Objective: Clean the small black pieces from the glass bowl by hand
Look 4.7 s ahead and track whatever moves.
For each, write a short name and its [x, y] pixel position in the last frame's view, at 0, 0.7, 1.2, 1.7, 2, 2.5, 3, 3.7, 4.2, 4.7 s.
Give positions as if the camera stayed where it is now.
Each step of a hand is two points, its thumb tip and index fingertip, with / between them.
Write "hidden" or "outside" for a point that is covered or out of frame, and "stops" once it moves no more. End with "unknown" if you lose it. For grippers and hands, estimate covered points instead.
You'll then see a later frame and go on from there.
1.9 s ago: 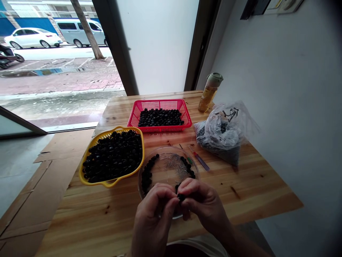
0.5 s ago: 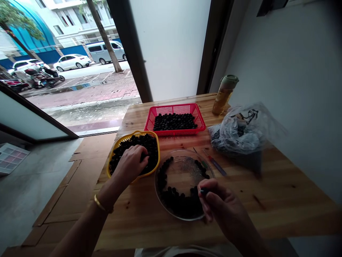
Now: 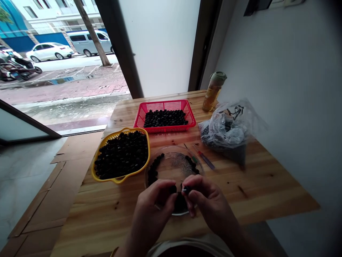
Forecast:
small black round cap: [186, 190] [182, 191] [182, 195] [182, 196] [180, 198] [176, 199] [172, 203] [163, 219] [159, 218] [159, 222]
black plastic wheel piece: [173, 190] [176, 193] [175, 196] [174, 196] [175, 198] [172, 199] [164, 205] [160, 220] [157, 219] [156, 222]
left hand: [173, 194]/[176, 185] [178, 197]/[183, 184] [174, 200]/[178, 188] [171, 198]/[178, 182] [174, 203]/[178, 193] [173, 205]/[174, 196] [164, 209]/[165, 202] [160, 226]/[158, 218] [156, 224]/[157, 217] [155, 227]/[156, 221]
right hand: [190, 192]/[186, 188] [185, 193]/[183, 190] [184, 198]/[183, 194] [182, 200]/[181, 196] [181, 204]/[180, 200] [180, 203]/[178, 199] [174, 207]/[172, 203] [166, 222]/[160, 219] [159, 223]/[157, 221] [159, 225]/[156, 226]

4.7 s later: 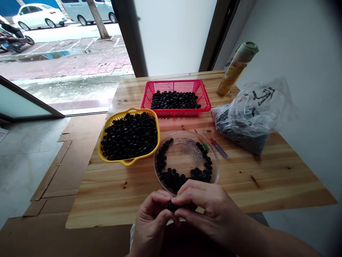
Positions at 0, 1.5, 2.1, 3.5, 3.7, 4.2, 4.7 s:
small black round cap: [173, 206] [175, 219] [175, 219] [177, 226] [178, 224] [177, 227] [174, 209]
black plastic wheel piece: [170, 206] [172, 219] [172, 219] [174, 226] [175, 225] [174, 229] [172, 210]
left hand: [169, 211]/[168, 205] [170, 227]/[170, 215] [169, 226]/[168, 216] [172, 234]/[169, 221] [172, 232]/[168, 222] [169, 236]/[166, 226] [172, 215]/[172, 207]
right hand: [174, 211]/[170, 211] [176, 241]/[177, 218] [176, 234]/[177, 223] [184, 256]/[173, 219] [184, 252]/[175, 217] [180, 249]/[174, 218] [177, 232]/[171, 207]

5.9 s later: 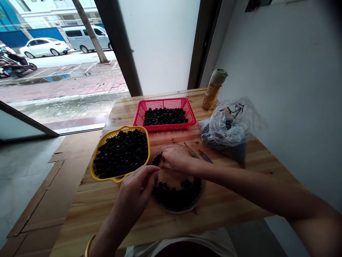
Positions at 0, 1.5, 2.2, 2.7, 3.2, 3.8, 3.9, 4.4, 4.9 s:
small black round cap: hidden [194, 173] [187, 183] [187, 185] [188, 178] [185, 182] [184, 182] [175, 189] [174, 189]
black plastic wheel piece: hidden hidden hidden hidden hidden hidden [141, 157] [162, 187] [158, 188]
left hand: [154, 173]/[160, 172] [170, 171]/[174, 173] [179, 187]/[181, 190] [181, 189]/[184, 195] [142, 162]/[146, 156] [138, 154]/[139, 151] [142, 159]/[142, 156] [165, 190]/[163, 185] [157, 188]/[160, 185]

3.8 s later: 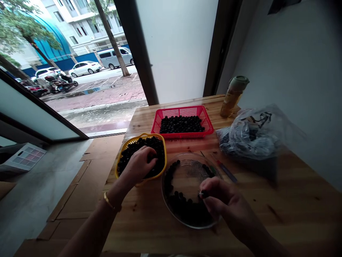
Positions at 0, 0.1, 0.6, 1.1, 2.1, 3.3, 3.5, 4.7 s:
small black round cap: [204, 194] [203, 194] [193, 200] [192, 200] [185, 207] [180, 212] [179, 214] [178, 220]
black plastic wheel piece: hidden [159, 163] [180, 196] [176, 196] [179, 207] [176, 212] [175, 214] [175, 220]
left hand: [156, 160]/[157, 158] [160, 166]/[160, 163] [183, 200]/[181, 193] [175, 196]/[177, 193] [179, 212]/[179, 203] [175, 217]/[175, 206] [176, 216]/[177, 207] [173, 221]/[179, 215]
right hand: [203, 196]/[202, 193] [201, 197]/[200, 194] [192, 204]/[193, 200] [190, 203]/[190, 199] [187, 212]/[187, 211] [182, 217]/[182, 218] [181, 220]/[181, 221] [177, 226]/[179, 222]

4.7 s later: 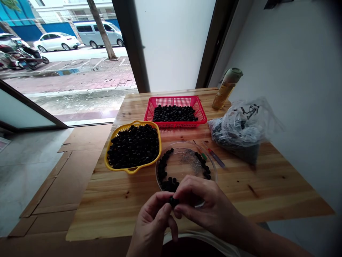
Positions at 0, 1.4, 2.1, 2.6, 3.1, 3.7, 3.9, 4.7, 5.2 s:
small black round cap: [174, 202] [182, 222] [175, 217] [174, 211] [180, 220] [175, 216] [177, 216] hidden hidden
black plastic wheel piece: [172, 203] [179, 222] [173, 217] [172, 212] [178, 221] [173, 216] [175, 216] hidden hidden
left hand: [170, 203]/[174, 198] [175, 223]/[179, 215] [168, 218]/[175, 209] [168, 212]/[174, 207] [170, 227]/[181, 211] [168, 220]/[178, 209] [171, 220]/[180, 207] [153, 186]/[160, 183] [155, 175]/[161, 172]
right hand: [173, 208]/[175, 204] [186, 246]/[176, 212] [171, 236]/[178, 224] [173, 229]/[171, 216] [184, 239]/[176, 220] [178, 228]/[173, 215] [178, 220]/[177, 215] [179, 143]/[176, 144] [165, 177]/[164, 172]

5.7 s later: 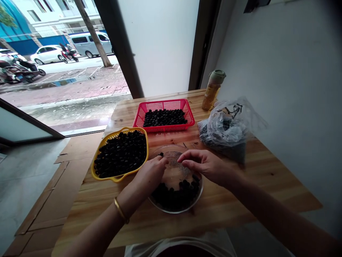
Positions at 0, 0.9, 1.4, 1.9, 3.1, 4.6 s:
small black round cap: hidden [192, 176] [188, 179] [185, 184] [177, 192] [184, 187]
left hand: [163, 167]/[169, 168] [177, 179]/[181, 186] [172, 185]/[177, 188] [176, 187]/[181, 192] [171, 195]/[176, 198] [173, 191]/[178, 181]
right hand: [180, 161]/[177, 163] [195, 177]/[191, 172] [190, 182]/[187, 177] [185, 188]/[185, 181] [177, 195]/[175, 191] [185, 188]/[181, 186]

